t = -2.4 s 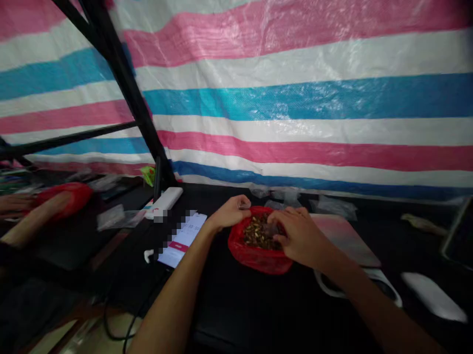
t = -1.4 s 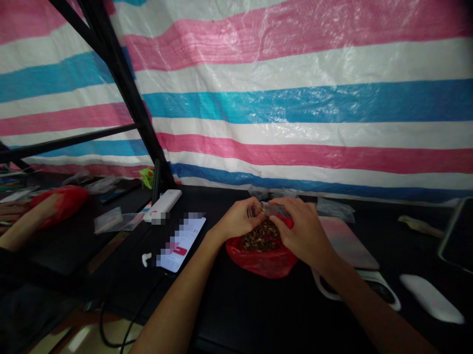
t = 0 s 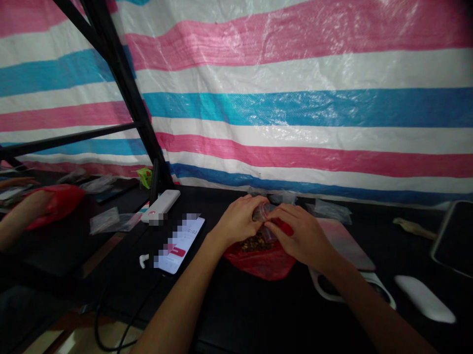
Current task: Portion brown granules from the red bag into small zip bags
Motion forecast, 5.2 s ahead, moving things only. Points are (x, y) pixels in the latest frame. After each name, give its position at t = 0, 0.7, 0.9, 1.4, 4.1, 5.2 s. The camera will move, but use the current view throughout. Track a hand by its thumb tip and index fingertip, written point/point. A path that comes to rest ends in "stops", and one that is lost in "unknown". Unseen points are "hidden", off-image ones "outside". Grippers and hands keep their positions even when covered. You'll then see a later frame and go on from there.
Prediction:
small clear zip bag: (261, 211) (254, 216) (254, 207) (265, 214) hidden (270, 219)
left hand: (262, 220)/(271, 206) (251, 222)/(261, 217) (261, 216)/(258, 208) (278, 227)/(273, 218) (231, 183)/(238, 191) (271, 205)/(262, 207)
right hand: (269, 225)/(267, 224) (275, 233)/(273, 231) (274, 223)/(269, 210) (278, 217)/(267, 214) unknown

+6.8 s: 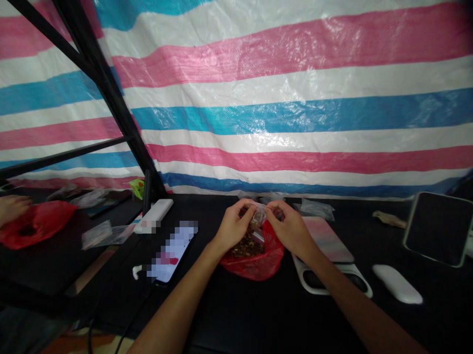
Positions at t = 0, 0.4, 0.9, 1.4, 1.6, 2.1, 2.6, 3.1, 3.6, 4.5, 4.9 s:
small clear zip bag: (258, 215) (257, 216) (258, 218) (260, 219) (261, 219) (220, 200) (221, 204) hidden hidden (219, 209) (219, 209)
small clear zip bag: hidden hidden hidden hidden hidden (265, 212) (261, 208) (237, 207) (229, 197) (235, 233) (235, 217)
left hand: (256, 207)/(259, 208) (257, 209)/(261, 209) (258, 208)/(262, 211) (260, 210)/(264, 211) (260, 211)/(264, 211) (216, 193)/(217, 197) (225, 195)/(229, 194) (238, 193)/(239, 194) (232, 196)/(221, 183) (243, 249)/(244, 235) (246, 226)/(248, 221)
right hand: (267, 209)/(265, 211) (265, 210)/(264, 213) (263, 210)/(263, 211) (265, 210)/(264, 212) (263, 210)/(262, 212) (280, 203)/(276, 199) (270, 214)/(266, 216) (252, 229)/(247, 222) (271, 238)/(260, 233) (270, 242)/(259, 239) (269, 243)/(257, 239)

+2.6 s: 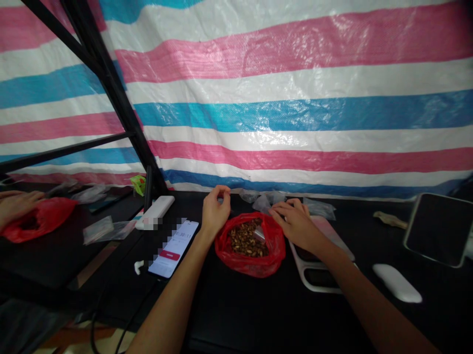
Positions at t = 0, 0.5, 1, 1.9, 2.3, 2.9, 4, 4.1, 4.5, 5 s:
small clear plastic scoop cup: (259, 233) (262, 233) (264, 233) (264, 236) (263, 235) (260, 231) (261, 216) (261, 216) (260, 216) (262, 210)
small clear zip bag: (263, 206) (240, 204) (231, 194) (237, 229) (236, 214) (233, 212) (249, 215) (249, 215) (252, 218) (251, 214)
left hand: (227, 192)/(230, 191) (241, 190)/(242, 191) (234, 193)/(223, 180) (244, 246)/(246, 232) (247, 223)/(250, 218) (250, 216)/(250, 216) (250, 219)/(258, 200) (249, 218)/(254, 208) (253, 219)/(257, 212) (262, 220)/(259, 209)
right hand: (271, 211)/(267, 214) (255, 226)/(249, 219) (272, 235)/(262, 230) (271, 239)/(260, 237) (270, 240)/(259, 236) (261, 234)/(257, 229) (263, 224)/(257, 213) (262, 224)/(257, 213) (258, 222)/(255, 213) (262, 217)/(259, 202)

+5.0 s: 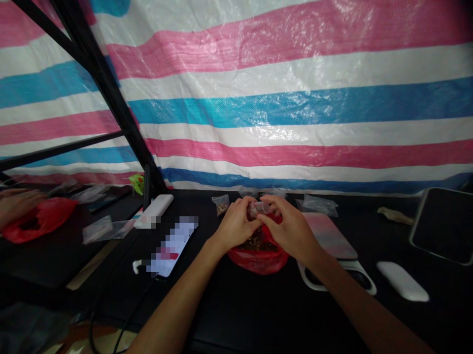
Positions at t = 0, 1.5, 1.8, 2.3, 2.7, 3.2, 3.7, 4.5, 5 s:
small clear plastic scoop cup: (262, 207) (266, 222) (263, 223) (261, 227) (261, 233) (260, 227) (261, 207) (256, 213) (262, 207)
small clear zip bag: (251, 211) (241, 214) (239, 206) (239, 206) (240, 204) (235, 197) (246, 207) (249, 215) (237, 201)
left hand: (262, 217)/(259, 206) (243, 223)/(242, 217) (246, 214)/(246, 210) (247, 213)/(246, 209) (246, 212)/(246, 208) (248, 203)/(241, 198) (244, 215)/(250, 206) (266, 221)/(261, 214) (250, 203)/(245, 204)
right hand: (262, 214)/(259, 199) (279, 232)/(262, 220) (271, 230)/(257, 221) (272, 234)/(260, 226) (264, 238)/(252, 232) (263, 233)/(250, 225) (269, 215)/(261, 203) (262, 217)/(251, 208) (268, 208)/(259, 202)

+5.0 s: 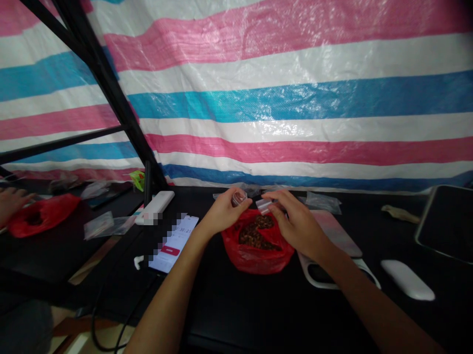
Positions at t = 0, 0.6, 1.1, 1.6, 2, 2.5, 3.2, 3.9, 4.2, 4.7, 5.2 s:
red plastic bag of brown granules: (258, 243) (259, 240) (254, 224) (256, 232) (256, 231) (254, 228) (257, 235) (257, 235) (257, 235) (255, 233) (254, 232)
small clear plastic scoop cup: (265, 206) (268, 202) (264, 210) (264, 226) (261, 227) (259, 217) (254, 209) (256, 212) (267, 206) (262, 231) (256, 229)
small clear zip bag: (239, 199) (231, 207) (226, 193) (229, 210) (229, 212) (229, 193) (246, 211) (247, 213) (243, 207) (229, 226) (229, 222)
left hand: (252, 201)/(246, 202) (244, 221)/(237, 216) (232, 201)/(229, 196) (240, 212)/(235, 218) (246, 211)/(242, 218) (240, 199)/(235, 198) (263, 216)/(255, 214) (264, 217)/(256, 215) (257, 210)/(247, 210) (241, 234)/(236, 240) (245, 219)/(239, 228)
right hand: (271, 206)/(261, 200) (279, 200)/(271, 193) (269, 210)/(262, 204) (275, 230)/(261, 223) (267, 230)/(253, 223) (265, 223)/(256, 213) (265, 214)/(252, 204) (265, 213)/(253, 206) (273, 211)/(260, 202) (272, 235)/(259, 231) (264, 235)/(255, 224)

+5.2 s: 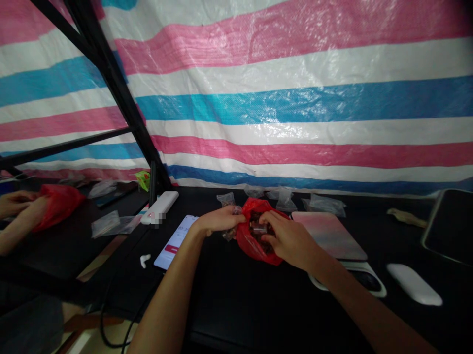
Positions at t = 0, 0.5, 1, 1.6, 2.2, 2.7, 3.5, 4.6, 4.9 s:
small clear plastic scoop cup: (259, 229) (266, 204) (260, 210) (264, 228) stops
small clear zip bag: (233, 221) (236, 196) (253, 213) (250, 203) (253, 216) (252, 204) (330, 237) (330, 237) (335, 240)
left hand: (249, 219)/(243, 228) (252, 196)/(244, 198) (274, 217)/(266, 212) (253, 210)/(253, 204) (245, 218)/(255, 216) (258, 213)/(258, 204) (246, 192)/(250, 193) (247, 200)/(245, 213) (247, 200)/(247, 214)
right hand: (267, 235)/(259, 224) (273, 209)/(265, 200) (275, 212)/(260, 202) (267, 215)/(261, 207) (272, 226)/(265, 221) (271, 218)/(262, 205) (304, 210)/(308, 214) (331, 214)/(332, 214) (317, 222)/(327, 225)

